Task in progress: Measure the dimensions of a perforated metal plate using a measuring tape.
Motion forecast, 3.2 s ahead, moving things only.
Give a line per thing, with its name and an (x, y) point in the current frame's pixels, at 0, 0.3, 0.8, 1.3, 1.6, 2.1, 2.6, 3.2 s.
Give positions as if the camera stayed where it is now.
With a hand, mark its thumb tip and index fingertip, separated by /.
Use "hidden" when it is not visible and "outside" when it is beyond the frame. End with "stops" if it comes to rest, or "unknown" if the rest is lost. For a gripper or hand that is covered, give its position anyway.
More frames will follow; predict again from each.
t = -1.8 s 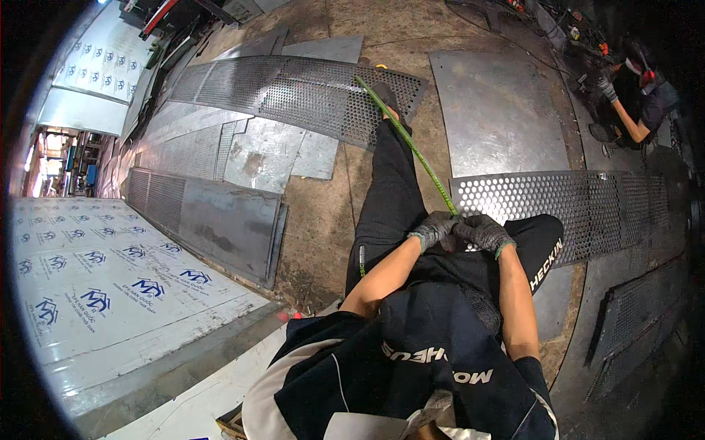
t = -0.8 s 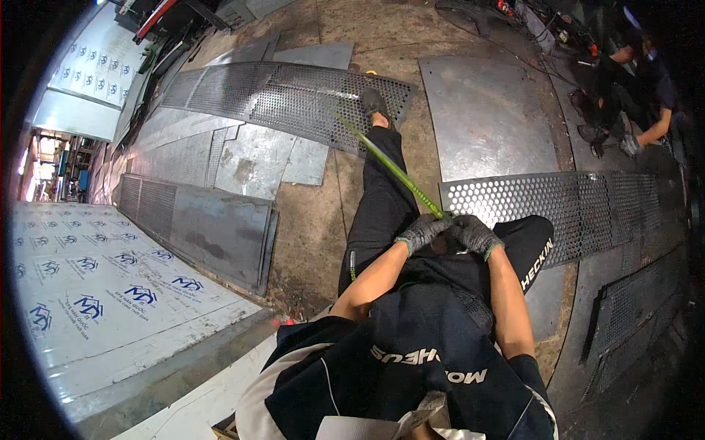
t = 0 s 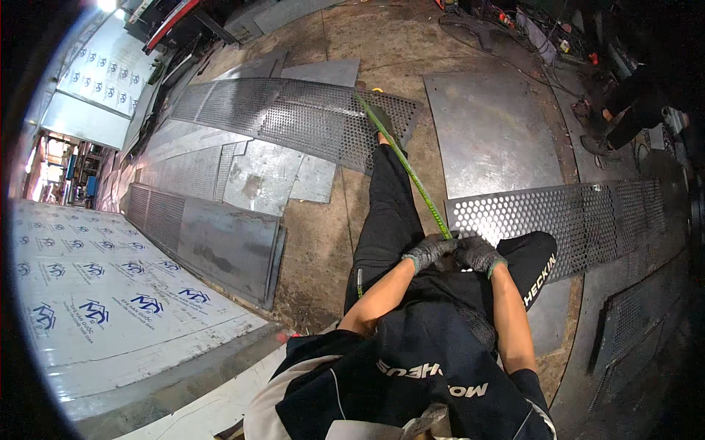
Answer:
green measuring tape: (421, 189) (414, 182) (418, 171) (510, 129) (522, 166) (493, 209) (515, 222) (521, 240)
left hand: (466, 243)/(466, 240) (465, 243)/(465, 235) (458, 236)/(455, 232) (443, 232)/(439, 230) (450, 238)/(443, 231) (452, 236)/(446, 236) (440, 242)/(437, 238) (440, 246)/(439, 244)
right hand: (469, 252)/(467, 244) (467, 246)/(469, 246) (451, 254)/(456, 242) (452, 224)/(457, 218) (471, 202)/(470, 199) (494, 198)/(480, 200) (533, 211)/(525, 208) (546, 226)/(540, 225)

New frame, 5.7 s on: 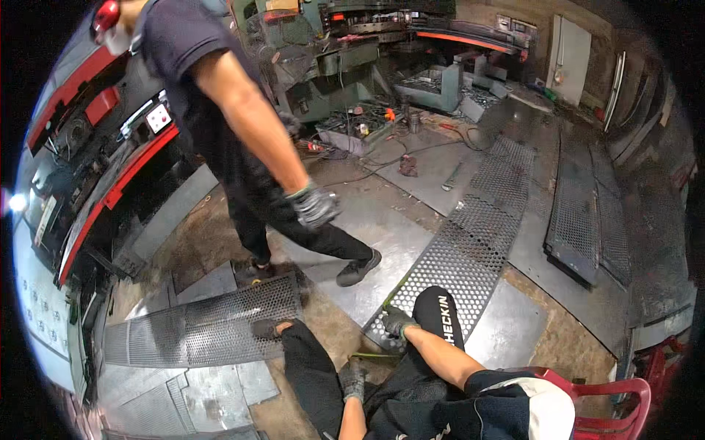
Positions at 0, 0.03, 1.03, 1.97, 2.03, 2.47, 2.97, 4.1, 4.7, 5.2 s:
green measuring tape: (394, 335) (390, 336) (425, 281) (370, 310) (385, 318) (395, 309) (368, 320) (411, 332) (351, 322) (344, 318)
left hand: (360, 356)/(361, 360) (360, 358)/(357, 359) (353, 349)/(363, 348) (370, 349)/(374, 353) (370, 346)/(375, 351) (377, 344)/(380, 353) (374, 344)/(379, 350) (373, 354)/(370, 355) (380, 344)/(378, 344) (376, 343)/(376, 345)
right hand: (388, 313)/(389, 305) (387, 311)/(388, 303) (411, 293)/(410, 283) (388, 314)/(388, 317) (391, 310)/(395, 311) (404, 296)/(403, 295) (390, 324)/(385, 322) (393, 311)/(390, 310) (392, 325)/(388, 323) (395, 308)/(387, 305)

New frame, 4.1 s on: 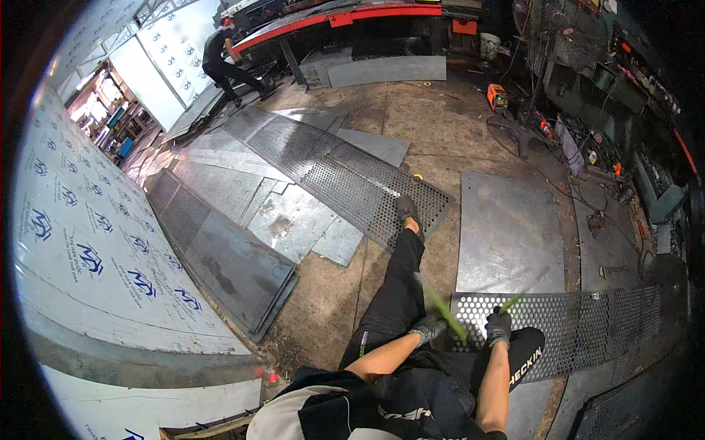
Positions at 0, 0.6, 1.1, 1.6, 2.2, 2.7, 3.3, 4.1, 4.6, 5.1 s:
green measuring tape: (460, 330) (433, 278) (432, 271) (464, 303) (471, 304) (463, 305) (514, 300) (497, 337) (460, 310) (441, 300)
left hand: (418, 317)/(414, 315) (434, 316)/(430, 314) (434, 313)/(428, 313) (432, 313)/(428, 311) (430, 312)/(421, 305) (437, 316)/(433, 310) (437, 315)/(435, 313) (433, 315)/(430, 313) (439, 306)/(438, 316) (442, 317)/(440, 320)
right hand: (468, 301)/(466, 299) (459, 312)/(458, 308) (475, 302)/(472, 294) (491, 292)/(495, 281) (461, 298)/(457, 296) (455, 306)/(456, 296) (501, 292)/(507, 280) (432, 330)/(438, 322) (423, 337)/(431, 324) (427, 342)/(432, 328)

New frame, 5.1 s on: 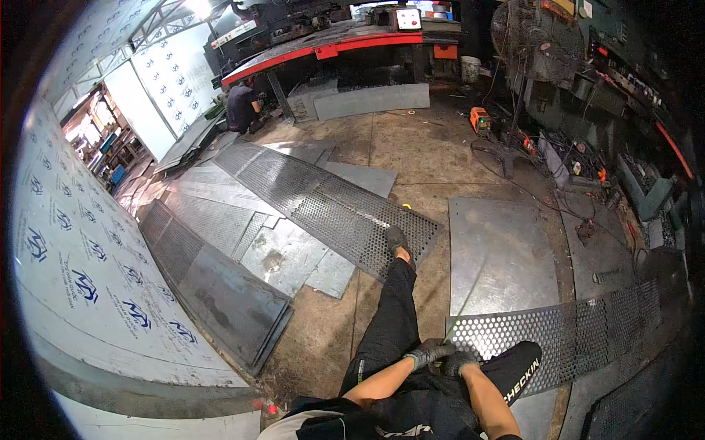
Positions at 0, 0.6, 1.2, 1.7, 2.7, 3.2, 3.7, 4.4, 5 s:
green measuring tape: (454, 328) (406, 327) (417, 313) (472, 318) (515, 311) (515, 315) (464, 320) (491, 321) (491, 314)
left hand: (454, 344)/(452, 347) (438, 324)/(438, 329) (404, 320)/(425, 323) (421, 338)/(422, 339) (429, 342)/(426, 325) (432, 340)/(430, 331) (434, 342)/(432, 336) (427, 366)/(427, 362) (428, 374)/(426, 370)
right hand: (440, 369)/(445, 355) (458, 341)/(463, 338) (473, 310)/(463, 310) (506, 312)/(489, 298) (430, 334)/(433, 333) (436, 328)/(440, 328) (453, 316)/(448, 324) (499, 311)/(484, 310) (480, 320)/(487, 309)

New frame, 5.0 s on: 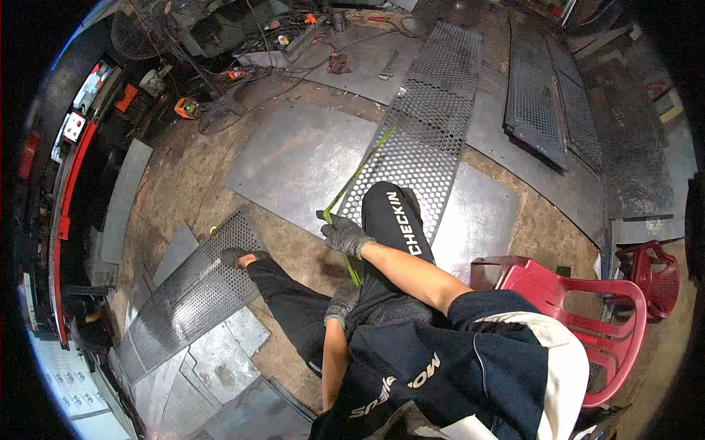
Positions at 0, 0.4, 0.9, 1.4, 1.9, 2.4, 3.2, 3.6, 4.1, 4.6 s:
green measuring tape: (331, 211) (322, 240) (332, 212) (348, 212) (336, 157) (394, 136) (394, 149) (412, 160) (398, 167) (352, 182)
left hand: (363, 294)/(361, 293) (360, 292)/(358, 291) (355, 282)/(353, 286) (356, 290)/(353, 294) (360, 292)/(357, 294) (382, 201)/(381, 201) (388, 174)/(385, 182) (399, 186)/(396, 193) (392, 211)/(386, 216) (360, 261)/(360, 261)
right hand: (327, 227)/(321, 213) (321, 244)/(321, 238) (325, 219)/(329, 206) (341, 146)/(336, 152) (340, 149)/(341, 158) (364, 135)/(379, 135) (360, 145)/(359, 141) (360, 145)/(362, 140) (360, 145)/(359, 143) (355, 142)/(350, 145)

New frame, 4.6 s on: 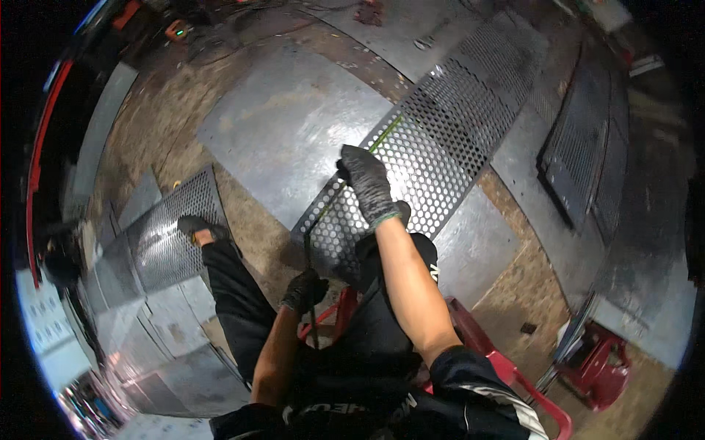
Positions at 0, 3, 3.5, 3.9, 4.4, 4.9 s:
green measuring tape: (336, 196) (298, 251) (326, 285) (351, 238) (355, 256) (340, 242)
left hand: (323, 282)/(323, 279) (295, 295)/(293, 283) (314, 316)/(310, 309) (304, 290)/(304, 291) (325, 317)/(326, 310) (317, 304)/(313, 298)
right hand: (351, 156)/(345, 153) (309, 289)/(323, 276) (307, 286)/(320, 276) (310, 283)/(321, 272) (317, 261)/(334, 276) (345, 221)/(341, 218)

